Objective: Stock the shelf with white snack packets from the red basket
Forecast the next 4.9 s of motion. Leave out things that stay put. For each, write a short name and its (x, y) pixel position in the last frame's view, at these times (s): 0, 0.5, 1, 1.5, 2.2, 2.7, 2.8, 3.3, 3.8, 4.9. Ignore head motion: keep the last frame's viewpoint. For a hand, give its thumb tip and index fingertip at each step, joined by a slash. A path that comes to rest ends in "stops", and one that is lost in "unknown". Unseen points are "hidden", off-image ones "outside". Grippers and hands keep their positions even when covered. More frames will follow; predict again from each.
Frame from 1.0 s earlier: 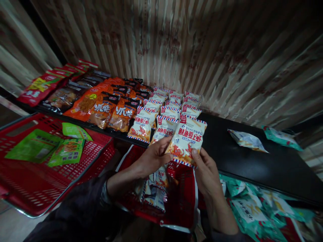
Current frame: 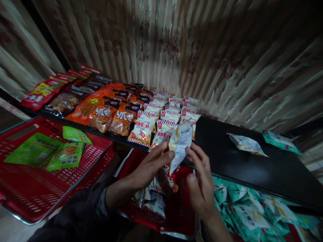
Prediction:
white shrimp snack packet with striped edges: (180, 145) (180, 152) (187, 161) (185, 161) (184, 160) (172, 145) (174, 145) (177, 144) (186, 145) (191, 143)
left hand: (176, 154)/(180, 143) (179, 158)/(180, 147) (181, 171)/(188, 161) (185, 161)/(186, 160) (180, 155)/(182, 160) (171, 143)/(172, 143) (171, 144)/(173, 142) (176, 150)/(177, 144) (175, 156)/(178, 144) (178, 157)/(178, 149)
right hand: (189, 174)/(188, 150) (202, 157)/(203, 146) (203, 153)/(198, 151) (201, 152)/(196, 151) (200, 153)/(194, 150) (184, 158)/(183, 149) (186, 156)/(184, 149) (191, 155)/(191, 147) (193, 159)/(191, 149) (195, 153)/(196, 142)

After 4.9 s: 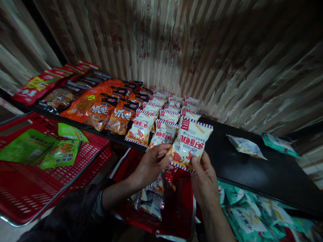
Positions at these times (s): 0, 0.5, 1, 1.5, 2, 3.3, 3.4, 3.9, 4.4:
white shrimp snack packet with striped edges: (190, 145) (197, 154) (195, 157) (195, 150) (187, 149) (194, 146) (195, 145) (203, 143) (202, 152)
left hand: (177, 159)/(176, 150) (182, 163)/(182, 160) (183, 162)/(176, 162) (185, 154)/(180, 149) (188, 135)/(179, 141) (197, 126)/(198, 127) (198, 124)/(200, 124) (206, 157)/(197, 149) (201, 160)/(197, 154)
right hand: (194, 155)/(195, 144) (203, 153)/(200, 145) (200, 157)/(200, 147) (197, 164)/(196, 151) (190, 165)/(190, 152) (199, 163)/(193, 156) (201, 162)/(196, 155) (204, 160)/(200, 152) (208, 157)/(202, 150)

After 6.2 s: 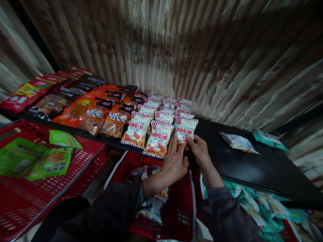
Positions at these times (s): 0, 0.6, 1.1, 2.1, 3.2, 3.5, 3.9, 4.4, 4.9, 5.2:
right hand: (186, 135)/(185, 136) (186, 136)/(188, 131) (186, 138)/(188, 133) (182, 109)/(177, 106) (169, 109)/(169, 108) (172, 107)/(171, 107) (174, 105)/(172, 106) (169, 110)/(166, 111) (169, 111)/(165, 107) (168, 128)/(172, 120)

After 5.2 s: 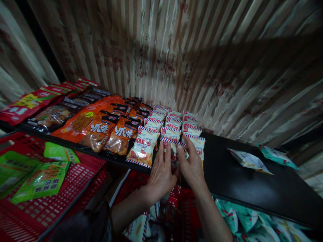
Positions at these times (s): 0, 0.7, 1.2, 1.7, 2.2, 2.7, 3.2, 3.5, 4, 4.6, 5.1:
left hand: (174, 168)/(169, 143) (171, 162)/(164, 140) (172, 160)/(164, 139) (170, 159)/(164, 140) (169, 158)/(163, 140) (169, 160)/(164, 140) (168, 157)/(164, 138) stops
right hand: (179, 146)/(182, 136) (174, 157)/(180, 146) (172, 156)/(181, 145) (170, 154)/(177, 145) (168, 153)/(173, 144) (170, 153)/(177, 145) (169, 151)/(177, 142) stops

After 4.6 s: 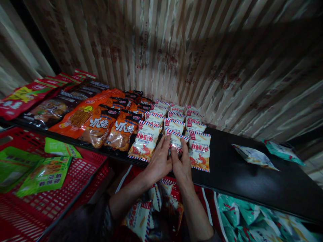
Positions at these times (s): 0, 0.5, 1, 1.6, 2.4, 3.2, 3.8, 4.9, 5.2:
left hand: (172, 154)/(170, 135) (171, 153)/(169, 134) (172, 154)/(168, 136) (172, 154)/(169, 137) (174, 156)/(172, 139) (173, 153)/(171, 134) (173, 153)/(171, 137) (173, 158)/(172, 141) (173, 157)/(172, 141)
right hand: (174, 147)/(181, 138) (174, 148)/(179, 137) (174, 148)/(179, 138) (175, 150)/(179, 140) (176, 153)/(180, 142) (176, 147)/(182, 139) (175, 147)/(180, 138) (179, 158)/(179, 146) (177, 156)/(178, 145)

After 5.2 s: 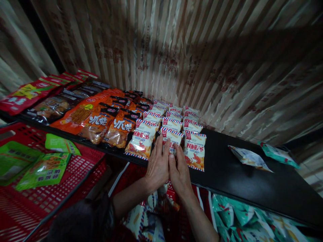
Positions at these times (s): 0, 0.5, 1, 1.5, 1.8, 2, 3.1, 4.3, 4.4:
white snack packet with blue print: hidden hidden hidden hidden hidden hidden (152, 196) (161, 208) (162, 206)
left hand: (168, 155)/(168, 140) (168, 155)/(169, 140) (166, 154)/(167, 139) (166, 156)/(170, 142) (170, 159)/(170, 143) (170, 163)/(171, 146) (172, 201)/(182, 193) (159, 194)/(156, 197) (162, 193)/(158, 197)
right hand: (171, 154)/(174, 144) (170, 154)/(173, 143) (170, 153)/(174, 142) (171, 156)/(177, 143) (173, 165)/(178, 150) (175, 170)/(177, 155) (172, 195)/(166, 192) (165, 227)/(160, 197) (165, 224)/(162, 195)

